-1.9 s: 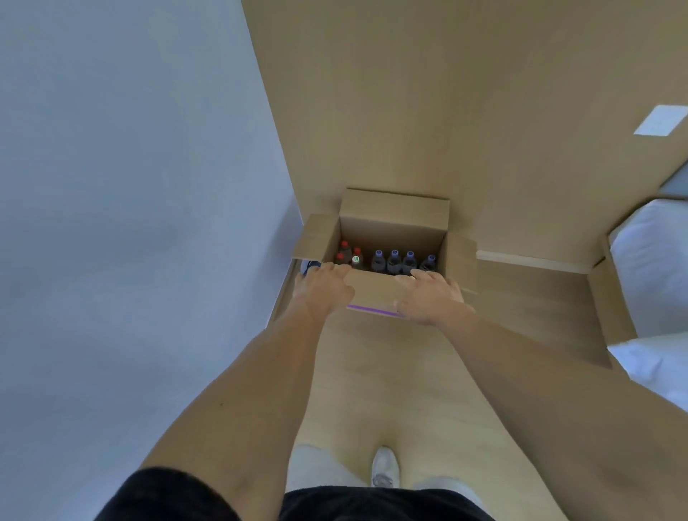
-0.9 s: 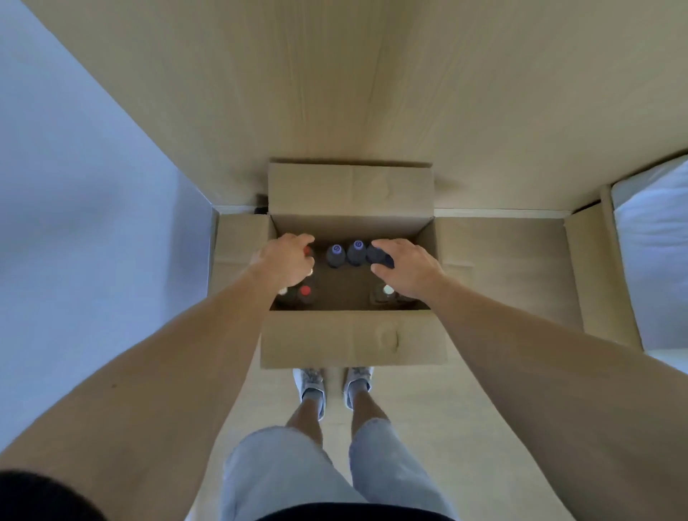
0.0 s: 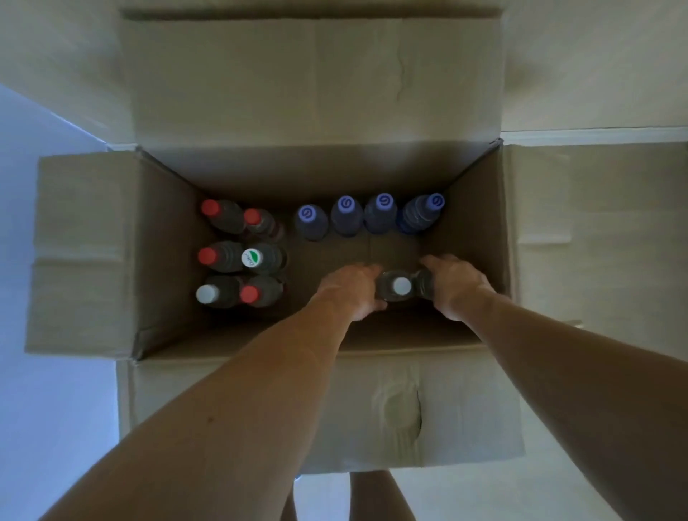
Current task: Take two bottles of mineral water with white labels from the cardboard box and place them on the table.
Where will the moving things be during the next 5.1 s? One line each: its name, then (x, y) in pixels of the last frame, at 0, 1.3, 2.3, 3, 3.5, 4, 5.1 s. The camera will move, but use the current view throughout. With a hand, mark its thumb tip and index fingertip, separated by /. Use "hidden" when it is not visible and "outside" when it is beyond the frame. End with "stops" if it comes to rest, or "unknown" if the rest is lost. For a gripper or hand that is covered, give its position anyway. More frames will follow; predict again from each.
clear water bottle with white cap and white-red label: (391, 286) (331, 274) (317, 267) (311, 235) (309, 257) hidden hidden
clear water bottle with white cap and white-red label: (426, 284) (403, 274) (350, 272) (367, 231) (407, 255) hidden hidden
left hand: (386, 303)/(381, 268) (325, 283)/(327, 249) (323, 285)/(318, 251) (331, 210)/(328, 202) (345, 279)/(334, 210) unknown
right hand: (437, 291)/(423, 259) (407, 277)/(395, 249) (343, 289)/(350, 257) (366, 171)/(354, 196) (393, 260)/(372, 198) unknown

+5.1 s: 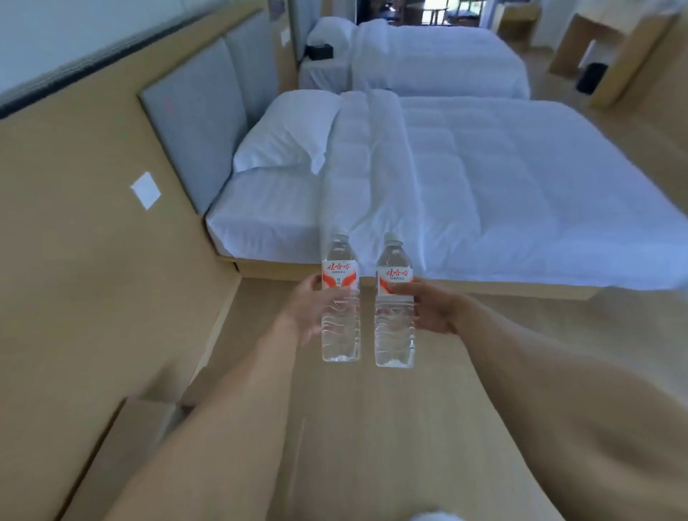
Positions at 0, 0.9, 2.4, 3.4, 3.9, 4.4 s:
clear water bottle with white cap and white-red label: (341, 298) outside outside outside outside outside
clear water bottle with white cap and white-red label: (394, 303) outside outside outside outside outside
left hand: (355, 294)/(344, 284) outside outside outside outside outside
right hand: (385, 290)/(380, 289) outside outside outside outside outside

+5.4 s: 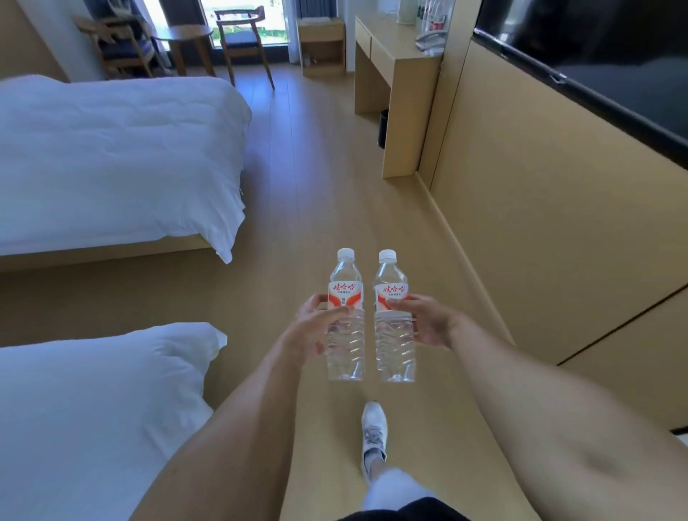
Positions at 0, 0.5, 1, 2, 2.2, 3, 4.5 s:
clear water bottle with white cap and white-red label: (345, 316) (337, 200) (314, 146) (307, 74) (310, 66) (323, 33) (397, 7)
clear water bottle with white cap and white-red label: (392, 317) (372, 198) (343, 141) (326, 73) (327, 66) (336, 34) (400, 6)
left hand: (356, 313)/(343, 303) (344, 195)/(334, 195) (319, 143)/(313, 144) (310, 70)/(305, 73) (313, 62)/(309, 65) (325, 31)/(325, 34) (396, 9)/(401, 8)
right hand: (384, 306)/(380, 303) (364, 187)/(362, 194) (335, 133)/(337, 143) (321, 65)/(322, 75) (323, 58)/(324, 68) (334, 27)/(337, 37) (401, 4)/(405, 9)

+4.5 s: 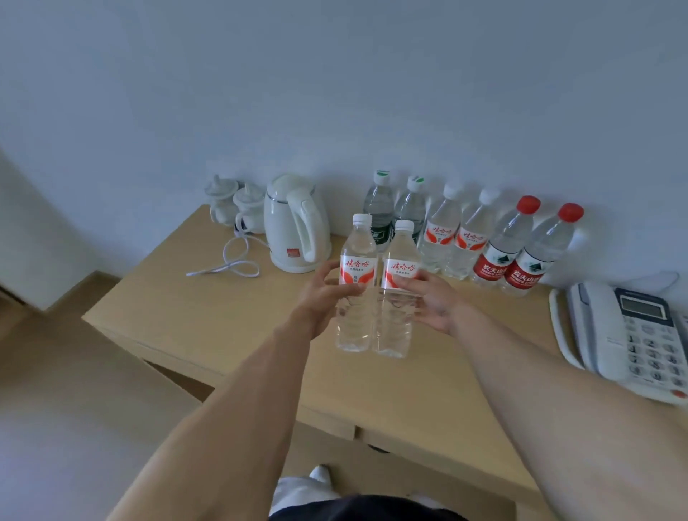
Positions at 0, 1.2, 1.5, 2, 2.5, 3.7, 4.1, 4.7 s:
clear water bottle with white cap and white-red label: (357, 285) (361, 249) (355, 252) (352, 247) (357, 248) (370, 238) (369, 241) (372, 243)
clear water bottle with white cap and white-red label: (399, 290) (395, 252) (392, 254) (390, 250) (391, 252) (399, 255) (405, 246) (401, 245)
left hand: (364, 295)/(354, 270) (363, 269)/(359, 236) (356, 273)/(352, 241) (357, 224)/(373, 184) (353, 239)/(364, 210) (367, 225)/(376, 193) (365, 227)/(359, 203) (366, 229)/(365, 207)
right hand: (391, 281)/(391, 275) (385, 267)/(401, 242) (384, 271)/(403, 244) (388, 228)/(403, 200) (393, 237)/(400, 215) (402, 233)/(410, 215) (407, 223)/(415, 207) (402, 220)/(411, 204)

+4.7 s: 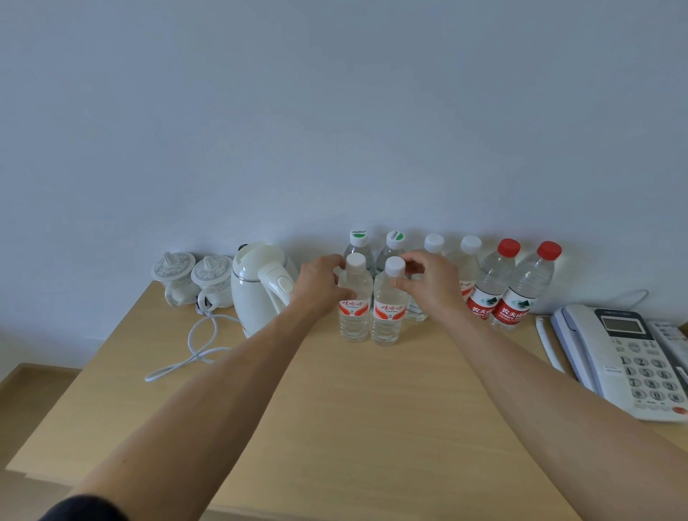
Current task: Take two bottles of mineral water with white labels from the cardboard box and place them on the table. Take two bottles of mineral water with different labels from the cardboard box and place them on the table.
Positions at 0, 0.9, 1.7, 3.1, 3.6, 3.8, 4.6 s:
left hand: (352, 296)/(346, 271) (352, 296)/(346, 271) (352, 245)/(348, 217) outside unknown
right hand: (390, 283)/(395, 264) (389, 282)/(397, 265) (408, 261)/(418, 238) outside unknown

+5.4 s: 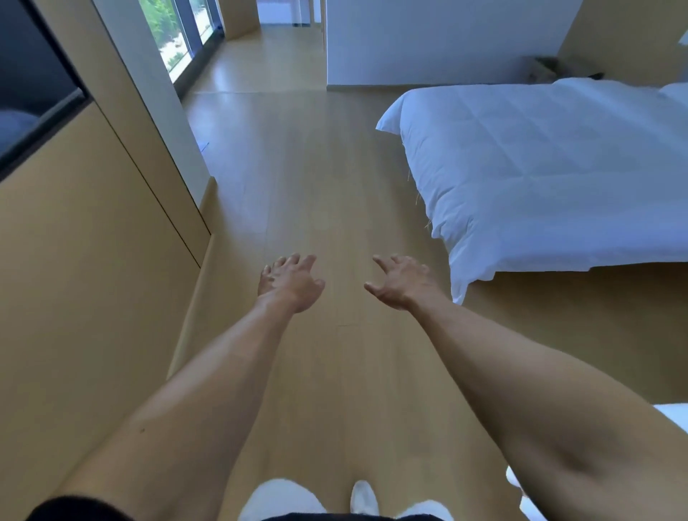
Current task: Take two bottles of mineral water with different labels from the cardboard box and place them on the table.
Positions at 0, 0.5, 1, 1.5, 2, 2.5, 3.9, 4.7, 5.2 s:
left hand: (320, 278)/(312, 256) (303, 189)/(298, 179) (294, 129)/(292, 124) (299, 92)/(297, 89) (314, 69)/(311, 70) (322, 46)/(322, 48) (382, 15)/(384, 16) (434, 13)/(437, 14) (468, 11)/(471, 12)
right hand: (365, 282)/(376, 256) (334, 192)/(345, 178) (317, 131)/(328, 125) (321, 100)/(329, 97) (327, 77)/(333, 75) (337, 49)/(344, 49) (390, 22)/(397, 21) (438, 18)/(446, 18) (471, 15)/(478, 16)

